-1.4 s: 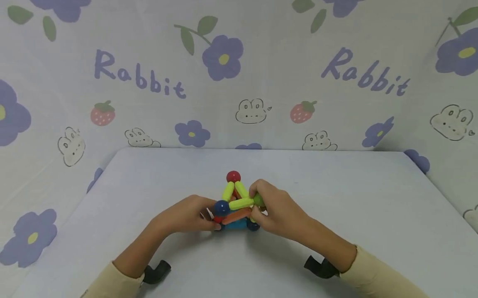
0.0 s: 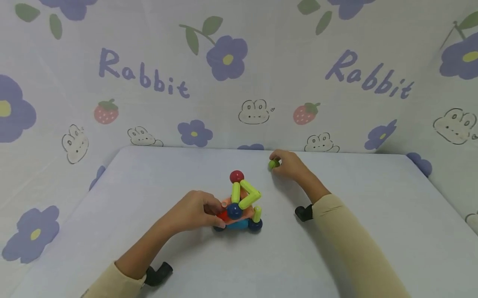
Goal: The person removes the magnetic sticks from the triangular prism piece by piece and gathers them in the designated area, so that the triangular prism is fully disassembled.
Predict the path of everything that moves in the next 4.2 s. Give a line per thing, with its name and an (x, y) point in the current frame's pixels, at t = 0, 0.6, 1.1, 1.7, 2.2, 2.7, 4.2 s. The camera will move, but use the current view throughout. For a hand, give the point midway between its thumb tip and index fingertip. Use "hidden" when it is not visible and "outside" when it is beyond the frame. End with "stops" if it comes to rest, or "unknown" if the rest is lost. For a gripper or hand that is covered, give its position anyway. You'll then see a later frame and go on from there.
short lime magnetic stick: (249, 200) (249, 200) (249, 200) (239, 208) (253, 189) (279, 174) (303, 179)
right hand: (274, 163) (275, 162) (259, 173) (243, 211) (261, 188) (283, 173) (303, 175)

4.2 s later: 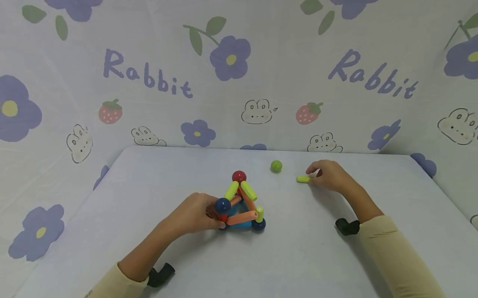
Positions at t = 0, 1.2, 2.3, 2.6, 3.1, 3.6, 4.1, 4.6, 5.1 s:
short lime magnetic stick: (260, 214) (273, 216) (277, 217) (298, 198) (310, 188) stops
short lime magnetic stick: (249, 190) (249, 190) (249, 190) (249, 190) (249, 190) (249, 190) (249, 190) (268, 190) (303, 201)
right hand: (306, 175) (275, 211) (278, 210) (298, 193) (307, 183) (305, 181) (260, 185) (269, 187) (300, 195)

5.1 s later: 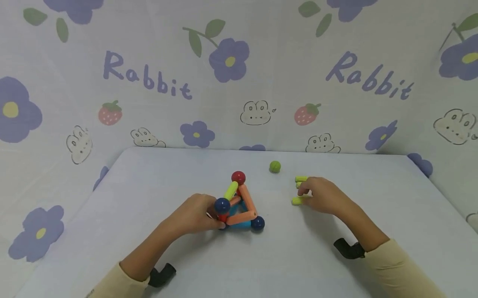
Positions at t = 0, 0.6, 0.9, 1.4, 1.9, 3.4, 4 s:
short lime magnetic stick: (301, 200) (306, 202) (306, 195) (306, 190) (304, 189) (310, 192) (308, 192)
right hand: (298, 194) (305, 195) (305, 189) (303, 181) (299, 182) (310, 186) (307, 186)

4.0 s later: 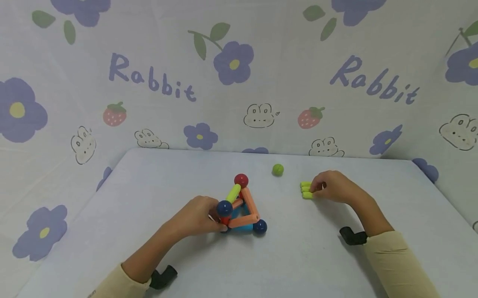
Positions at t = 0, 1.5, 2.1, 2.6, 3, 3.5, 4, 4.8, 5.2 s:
long orange magnetic stick: (244, 220) (277, 261) (325, 228) (342, 198) (341, 186) stops
right hand: (310, 190) (281, 249) (320, 223) (341, 196) (338, 185) (339, 184) (339, 183) (263, 190) (249, 195)

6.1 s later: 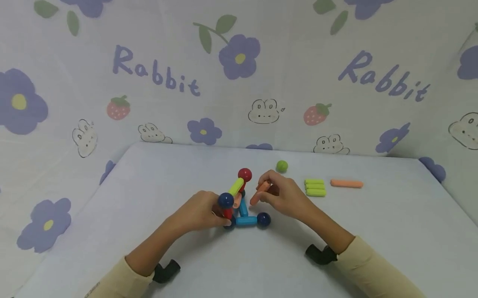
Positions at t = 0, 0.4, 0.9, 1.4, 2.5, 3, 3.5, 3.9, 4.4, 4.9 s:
long orange magnetic stick: (260, 193) (278, 193) (308, 206) (324, 228) (336, 225) (352, 198) (346, 190) (346, 190) (348, 191) (352, 193)
right hand: (261, 188) (275, 182) (300, 200) (319, 217) (332, 219) (346, 194) (344, 188) (342, 186) (311, 187) (255, 199)

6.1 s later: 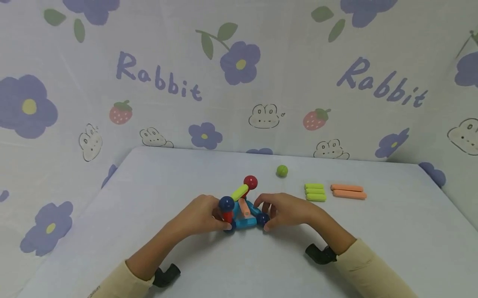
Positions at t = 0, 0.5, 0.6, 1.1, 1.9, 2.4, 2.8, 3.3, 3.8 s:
red magnetic ball: (250, 182) (250, 182) (250, 182) (254, 185) (270, 167) (290, 156) (300, 168) stops
right hand: (261, 212) (260, 213) (259, 214) (251, 185) (262, 168) (286, 158) (297, 168) (296, 170) (285, 165)

